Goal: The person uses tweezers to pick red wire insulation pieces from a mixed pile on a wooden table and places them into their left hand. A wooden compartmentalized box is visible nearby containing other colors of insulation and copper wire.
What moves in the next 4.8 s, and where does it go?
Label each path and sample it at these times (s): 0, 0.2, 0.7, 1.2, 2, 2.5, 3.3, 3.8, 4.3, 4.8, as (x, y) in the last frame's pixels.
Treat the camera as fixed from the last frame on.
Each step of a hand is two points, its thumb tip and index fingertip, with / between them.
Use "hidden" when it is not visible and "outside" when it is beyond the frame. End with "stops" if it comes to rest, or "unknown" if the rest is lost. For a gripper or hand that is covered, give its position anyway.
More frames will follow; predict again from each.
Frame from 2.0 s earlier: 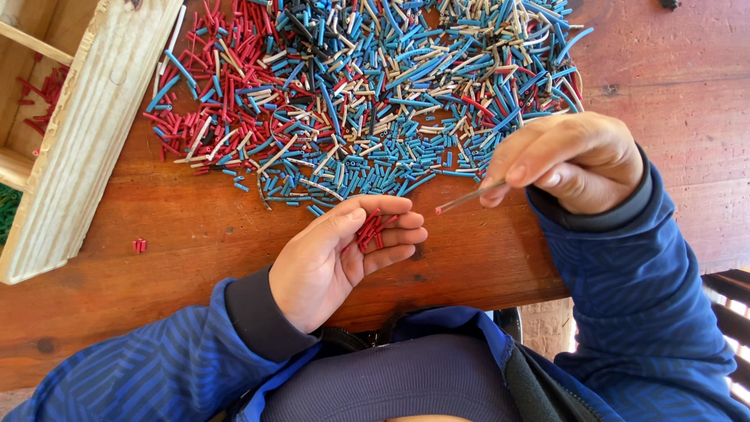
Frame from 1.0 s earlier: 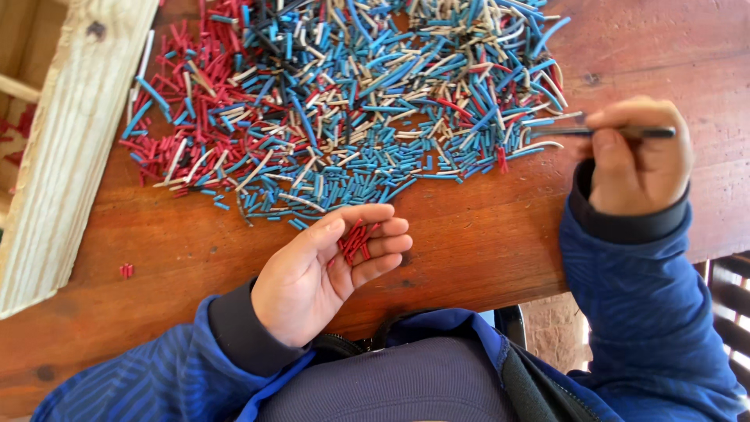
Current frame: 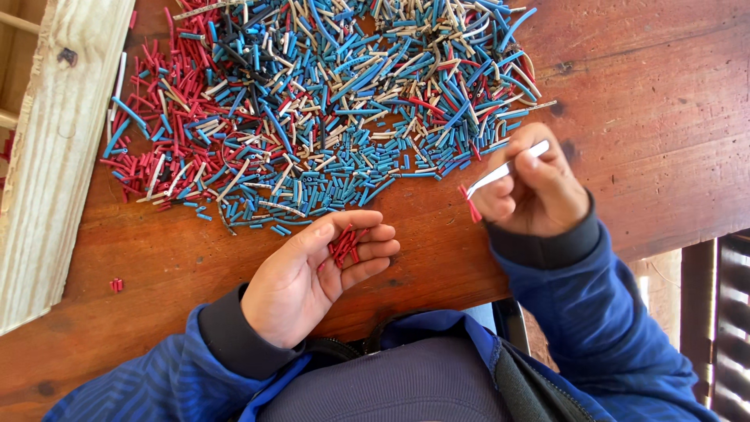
metal tweezers: (506, 169) (471, 194) (438, 262) (525, 188) (523, 191) (481, 163) (493, 165) (476, 175) (466, 171) (457, 167)
split red insulation piece: (471, 206) (431, 238) (384, 278) hidden hidden hidden hidden hidden hidden hidden
right hand: (524, 166)/(519, 153) (490, 191)/(481, 181) (462, 261)/(459, 259) (539, 188)/(568, 179) (542, 197)/(545, 175) (494, 171)/(485, 159) (516, 190)/(490, 193) (452, 220)/(441, 200) (426, 204)/(415, 201) (445, 165)/(430, 159)

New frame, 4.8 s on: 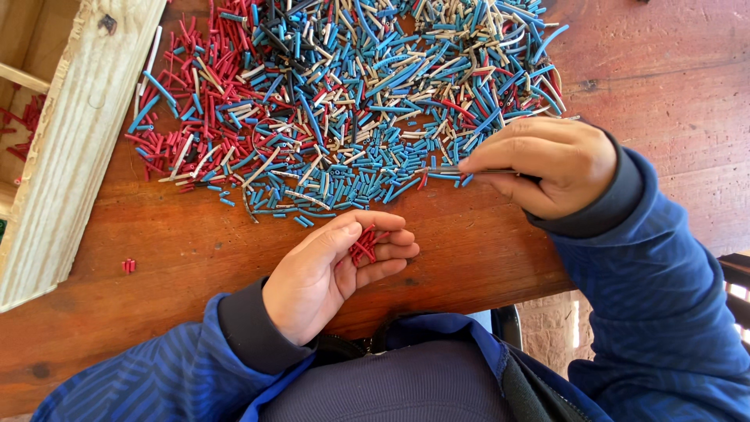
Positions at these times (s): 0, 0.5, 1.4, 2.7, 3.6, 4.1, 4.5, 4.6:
metal tweezers: (492, 173) (481, 169) (497, 198) (519, 173) (534, 193) (524, 158) stops
bunch of red insulation pieces: (366, 245) (366, 245) (364, 245) (377, 238) (393, 244) (385, 236) stops
short red insulation piece: (423, 179) (419, 185) (476, 247) hidden hidden hidden hidden hidden
tiny red insulation piece: hidden hidden hidden (466, 183) (503, 237) hidden hidden hidden
left hand: (358, 226)/(399, 226) (359, 225)/(402, 226) (359, 226)/(400, 227) (363, 219)/(410, 220) (383, 222)/(432, 221) (374, 213)/(421, 211) stops
right hand: (480, 171)/(465, 164) (476, 158)/(464, 166) (510, 187)/(503, 187) (525, 167)/(515, 174) (550, 182)/(571, 172) (524, 149)/(535, 149) (527, 156)/(527, 149) (528, 156)/(526, 149)

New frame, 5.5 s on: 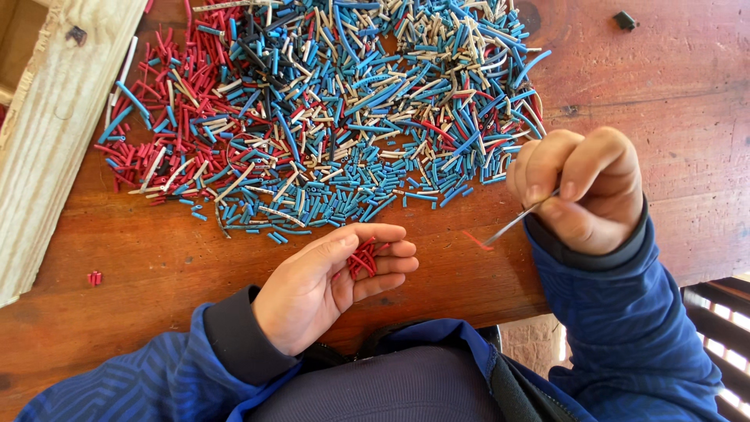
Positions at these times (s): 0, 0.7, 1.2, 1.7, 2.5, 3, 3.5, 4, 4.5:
metal tweezers: (527, 212) (500, 174) (498, 135) (494, 132) (494, 140) (504, 225) (437, 210) (491, 134) (488, 135)
long curved red insulation piece: (436, 130) (436, 130) (436, 130) (433, 127) (432, 141) (500, 279) (363, 241) stops
left hand: (355, 236)/(401, 235) (350, 233)/(399, 227) (340, 228)/(391, 223) (342, 229)/(392, 225) (344, 231)/(392, 227) stops
right hand: (547, 207)/(575, 197) (503, 170)/(517, 168) (508, 134)/(509, 127) (510, 131)/(525, 128) (505, 140)/(522, 130) (514, 210)/(536, 197) (448, 214)/(459, 210) (502, 133)/(502, 128) (490, 130)/(491, 122)

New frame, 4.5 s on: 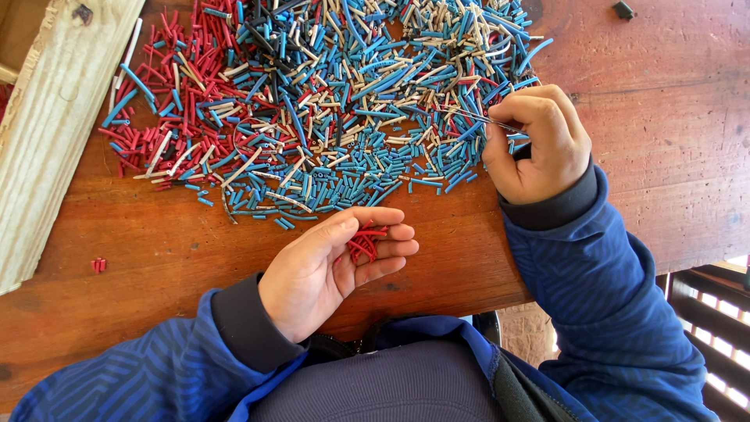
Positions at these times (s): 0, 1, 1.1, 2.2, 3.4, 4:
metal tweezers: (495, 122) (497, 178) (496, 186) (500, 122) (481, 119) (472, 194)
right hand: (497, 117)/(498, 109) (516, 165)/(540, 146) (515, 170)/(539, 153) (509, 122)/(519, 116) (499, 119)/(489, 124) (496, 178)/(508, 178)

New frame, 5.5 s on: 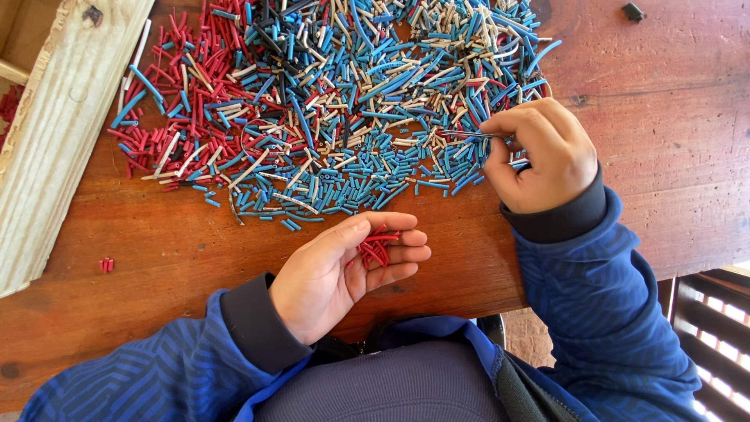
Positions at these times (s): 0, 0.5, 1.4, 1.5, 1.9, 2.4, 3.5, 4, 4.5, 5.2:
metal tweezers: (483, 134) (488, 131) (412, 234) (417, 222) (491, 128) (479, 122) (479, 142) (497, 131) (513, 128) (474, 179)
bunch of red insulation pieces: (375, 249) (374, 248) (374, 245) (373, 243) (366, 237) stops
left hand: (366, 220)/(413, 222) (365, 220)/(412, 223) (363, 216)/(412, 220) (363, 216)/(409, 218) (353, 214)/(399, 209) (349, 212)/(395, 206) (356, 213)/(399, 207) (352, 208)/(398, 206) (352, 214)/(394, 207) (355, 214)/(397, 209)
right hand: (505, 135)/(486, 127) (512, 135)/(487, 128) (443, 227)/(413, 217) (450, 224)/(418, 204) (506, 115)/(485, 120) (501, 108)/(478, 116) (489, 135)/(479, 137) (511, 122)/(501, 118) (526, 132)/(518, 127) (494, 163)/(488, 163)

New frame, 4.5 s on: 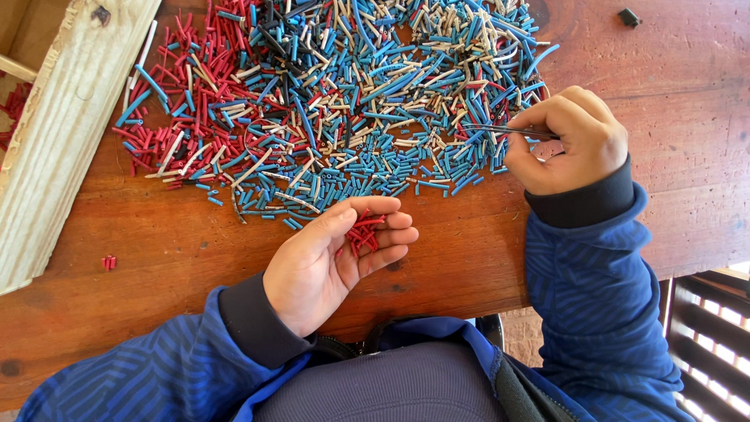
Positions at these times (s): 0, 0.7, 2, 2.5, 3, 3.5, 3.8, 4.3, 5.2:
metal tweezers: (511, 130) (474, 179) (509, 133) (491, 158) (481, 198) (490, 141) (494, 124) (491, 122) (493, 116)
right hand: (524, 134)/(516, 130) (493, 164)/(487, 163) (520, 131)/(507, 126) (507, 146)/(505, 137) (502, 188)/(492, 175) (508, 135)/(506, 132) (508, 114)/(495, 115) (508, 114)/(494, 113) (506, 105)/(494, 108)

